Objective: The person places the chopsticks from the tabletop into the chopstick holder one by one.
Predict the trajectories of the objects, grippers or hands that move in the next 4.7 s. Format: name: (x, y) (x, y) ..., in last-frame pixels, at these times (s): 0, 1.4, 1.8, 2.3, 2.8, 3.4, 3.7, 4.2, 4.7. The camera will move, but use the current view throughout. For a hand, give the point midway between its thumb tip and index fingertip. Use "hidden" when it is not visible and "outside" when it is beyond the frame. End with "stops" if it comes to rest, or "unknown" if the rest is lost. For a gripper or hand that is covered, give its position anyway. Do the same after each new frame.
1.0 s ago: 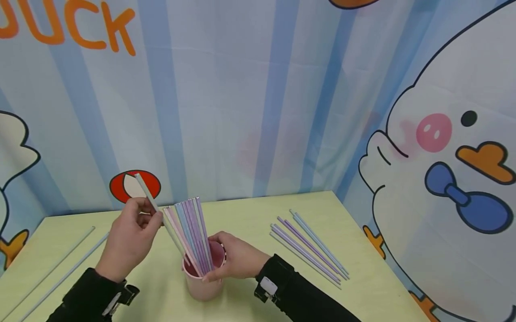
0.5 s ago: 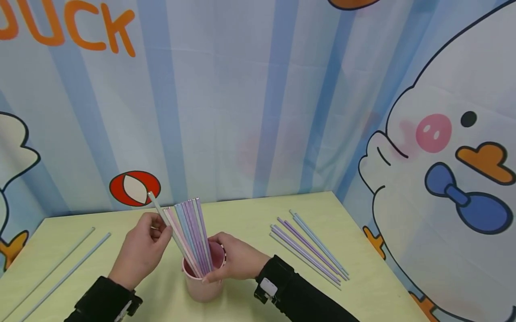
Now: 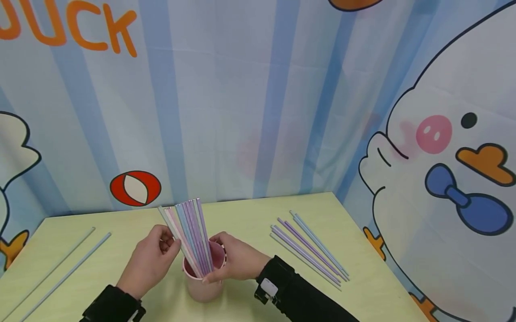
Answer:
light blue chopstick: (65, 278) (65, 278) (65, 278) (67, 278) (69, 278) (83, 283) (94, 276) (112, 260) (127, 226)
left hand: (183, 232) (154, 239) (113, 246) unknown

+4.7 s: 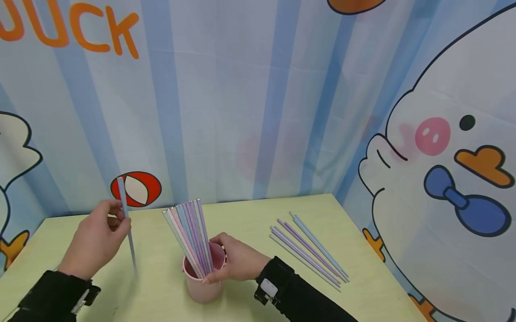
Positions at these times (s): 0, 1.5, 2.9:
light blue chopstick: (128, 226) (170, 232) (180, 244)
left hand: (135, 209) (170, 216) (163, 239)

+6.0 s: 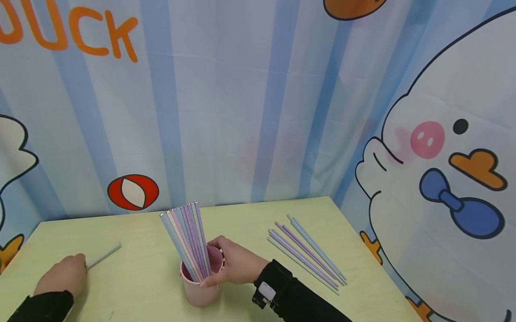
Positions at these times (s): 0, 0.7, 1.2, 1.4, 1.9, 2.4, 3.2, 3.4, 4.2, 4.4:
pale green chopstick: (71, 278) (94, 259) (129, 223) (139, 217) (150, 218) (165, 233) (174, 247) (176, 248) (188, 244) (188, 244)
left hand: (95, 260) (117, 229) (139, 213) (144, 207) (154, 206) (168, 221) (181, 241) (185, 246) (208, 254) (206, 254)

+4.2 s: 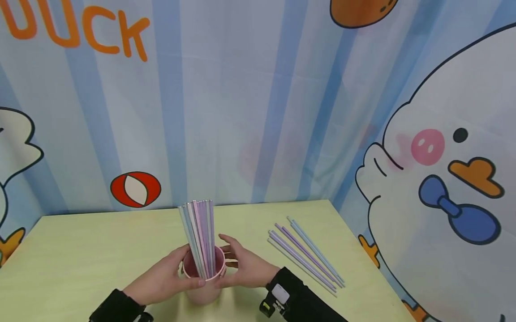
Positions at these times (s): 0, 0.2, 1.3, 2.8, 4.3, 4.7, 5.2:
pale green chopstick: (302, 268) (302, 268) (299, 267) (241, 218) (218, 233) (216, 237) (218, 237)
right hand: (221, 248) (231, 241) (279, 244) (244, 189) (220, 212) (218, 218) (223, 220)

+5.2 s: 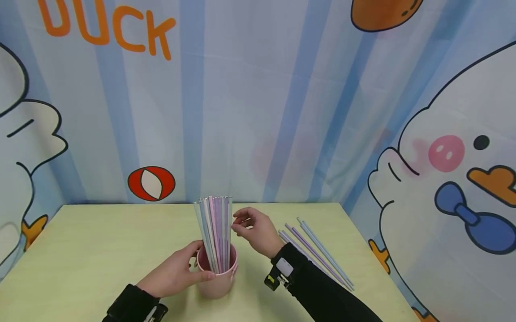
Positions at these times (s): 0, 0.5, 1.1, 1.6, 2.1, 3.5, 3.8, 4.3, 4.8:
purple chopstick: (311, 262) (311, 262) (311, 262) (311, 262) (309, 267) (267, 227) (254, 213) (243, 202) (235, 215)
right hand: (235, 217) (269, 218) (293, 241) (293, 244) (290, 248) (260, 204) (252, 190) (246, 179) (237, 191)

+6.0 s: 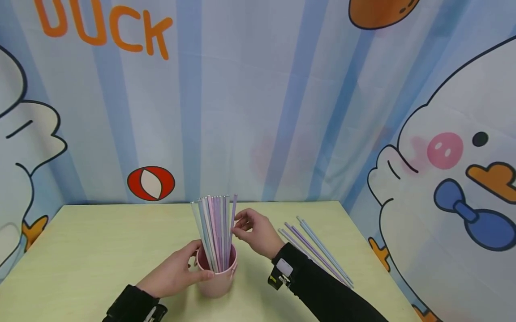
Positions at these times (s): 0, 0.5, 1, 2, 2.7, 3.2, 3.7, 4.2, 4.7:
pale green chopstick: (311, 259) (311, 259) (311, 259) (310, 259) (301, 266) (289, 259) (269, 222) (257, 206) (243, 201)
right hand: (236, 221) (266, 226) (293, 240) (295, 245) (287, 247) (276, 238) (265, 210) (257, 190) (246, 186)

